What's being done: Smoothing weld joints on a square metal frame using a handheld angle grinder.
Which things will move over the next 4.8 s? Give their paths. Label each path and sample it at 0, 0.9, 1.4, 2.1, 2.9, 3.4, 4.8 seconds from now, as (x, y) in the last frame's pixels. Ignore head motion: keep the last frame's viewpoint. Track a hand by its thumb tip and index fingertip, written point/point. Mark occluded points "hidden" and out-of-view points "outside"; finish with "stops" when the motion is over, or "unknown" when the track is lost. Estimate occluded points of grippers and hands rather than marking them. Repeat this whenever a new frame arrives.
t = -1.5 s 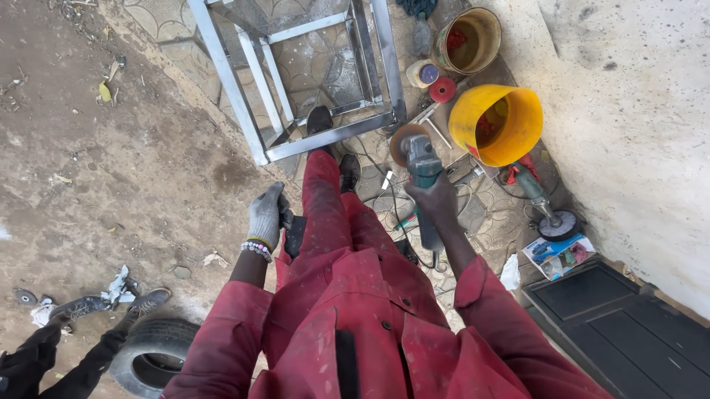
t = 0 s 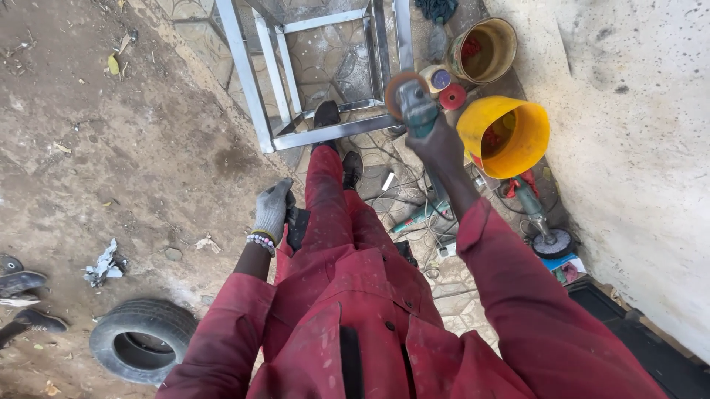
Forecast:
teal angle grinder with brown disc: (419, 114) (426, 131) (422, 114) (426, 115) (415, 46) (418, 4) outside
left hand: (291, 180)/(292, 199) (288, 183)/(291, 201) (279, 179)/(282, 198) (273, 179)/(277, 197) (271, 176)/(272, 195) (267, 181)/(265, 201) (265, 170)/(263, 189)
right hand: (401, 135)/(425, 121) (404, 153)/(430, 137) (402, 140)/(428, 122) (403, 140)/(429, 122) (399, 74)/(418, 47) (401, 34)/(427, 4) (346, 11)/outside

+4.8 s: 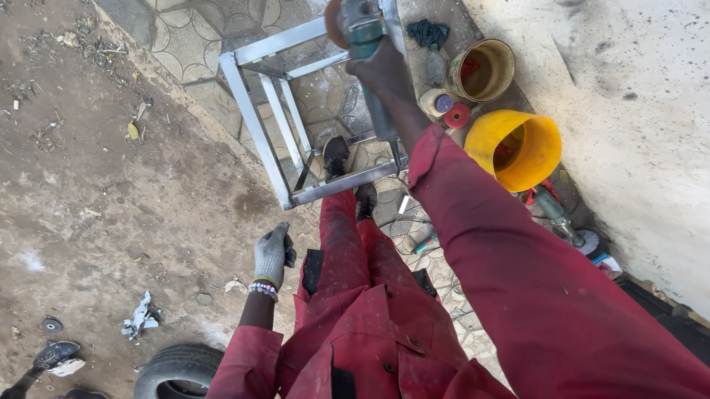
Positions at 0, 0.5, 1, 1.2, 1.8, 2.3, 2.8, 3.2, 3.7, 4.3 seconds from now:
teal angle grinder with brown disc: (365, 40) (372, 37) (334, 56) (334, 57) (284, 77) (350, 47) (263, 77) (268, 68) (273, 65) (269, 73)
left hand: (285, 224)/(285, 243) (282, 230)/(283, 249) (285, 227)/(285, 247) (281, 226)/(283, 246) (279, 224)/(284, 244) (270, 218)/(284, 233) (256, 215)/(275, 223) (265, 225)/(282, 233) (262, 220)/(281, 228) (271, 215)/(287, 227)
right hand: (346, 68)/(361, 46) (353, 65)/(367, 43) (319, 83)/(332, 63) (318, 85)/(334, 63) (280, 104)/(292, 83) (337, 75)/(357, 55) (277, 99)/(281, 74) (282, 92)/(288, 62) (288, 92)/(294, 61) (277, 98)/(286, 70)

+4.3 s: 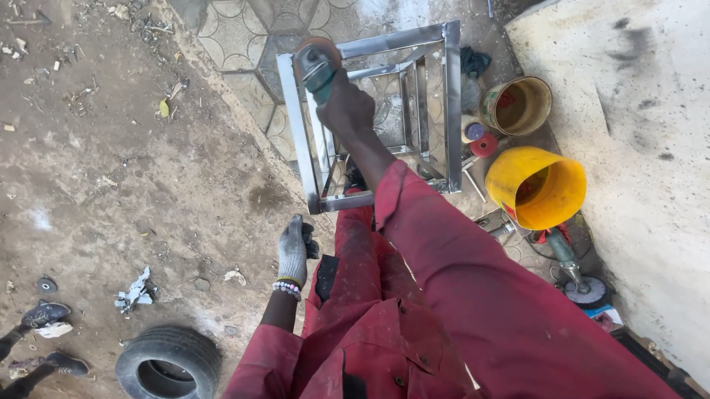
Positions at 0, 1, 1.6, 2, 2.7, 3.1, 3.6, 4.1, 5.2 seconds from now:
teal angle grinder with brown disc: (321, 80) (406, 60) (413, 54) (423, 51) (406, 60) (341, 94) (410, 116) (415, 137) (422, 140)
left hand: (296, 217)/(310, 231) (283, 206)/(296, 220) (301, 192)/(309, 207) (318, 197)/(327, 213) (322, 204)/(327, 221) (304, 210)/(308, 207) (294, 117)/(288, 111) (296, 52)/(298, 54) (294, 64)/(294, 56)
right hand: (324, 105)/(337, 79) (378, 80)/(408, 65) (386, 72)/(415, 61) (394, 72)/(419, 59) (379, 82)/(407, 67) (319, 119)/(336, 100) (386, 130)/(404, 122) (392, 155)/(402, 142) (401, 158)/(412, 147)

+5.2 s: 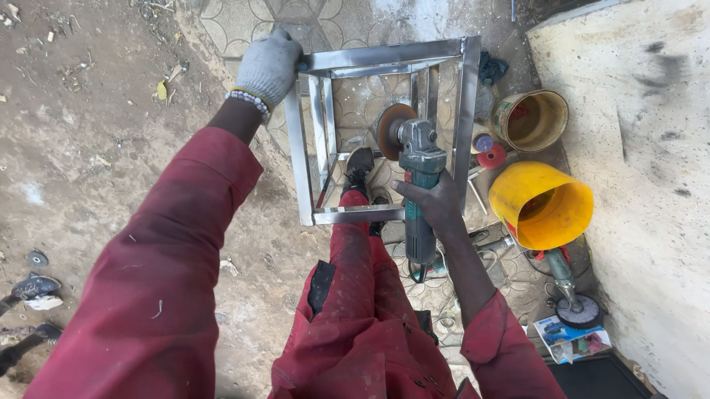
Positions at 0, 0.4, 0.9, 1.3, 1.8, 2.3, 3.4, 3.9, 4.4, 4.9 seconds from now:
teal angle grinder with brown disc: (420, 165) (412, 162) (353, 140) (338, 89) (327, 80) (328, 80) (297, 99) (293, 98) stops
small blue polishing compound block: (303, 65) (280, 90) hidden hidden hidden hidden hidden hidden hidden hidden
left hand: (292, 71)/(293, 62) (273, 92)/(276, 81) (316, 192)/(323, 185) (311, 183)/(314, 185) (313, 158)/(300, 153) (311, 159)/(306, 159) (313, 165)/(305, 158) stops
right hand: (396, 183)/(410, 171) (385, 182)/(403, 170) (325, 173)/(356, 148) (339, 119)/(356, 93) (331, 109)/(346, 83) (330, 109)/(350, 78) (278, 128)/(308, 105) (268, 121)/(296, 103) (273, 124)/(300, 104) (275, 121)/(304, 101)

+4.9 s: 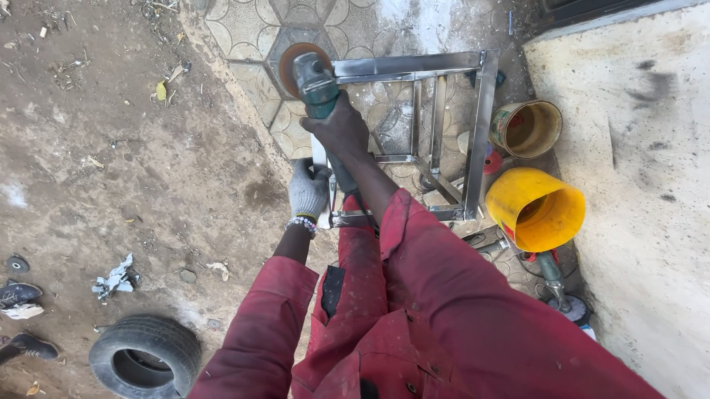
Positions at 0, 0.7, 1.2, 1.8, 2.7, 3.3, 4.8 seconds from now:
teal angle grinder with brown disc: (318, 94) (326, 95) (322, 100) (327, 104) (330, 100) (317, 100) (351, 93)
right hand: (304, 120)/(330, 101) (307, 118)/(334, 104) (303, 124)/(329, 107) (307, 128)/(334, 113) (312, 125)/(337, 106) (299, 126)/(324, 106) (328, 119)/(353, 99)

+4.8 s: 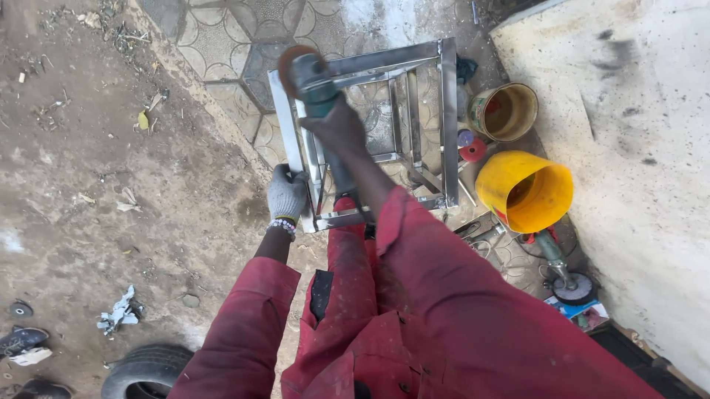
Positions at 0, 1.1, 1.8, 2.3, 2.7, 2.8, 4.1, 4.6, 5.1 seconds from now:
teal angle grinder with brown disc: (318, 95) (317, 101) (339, 96) (416, 81) (333, 103) (296, 114) (308, 96) (280, 96) (266, 101)
right hand: (298, 123)/(321, 101) (303, 126)/(325, 108) (318, 119)/(344, 102) (382, 97)/(411, 86) (311, 129)/(335, 109) (275, 137)/(301, 118) (293, 128)/(317, 102) (272, 127)/(294, 102) (265, 131)/(282, 99)

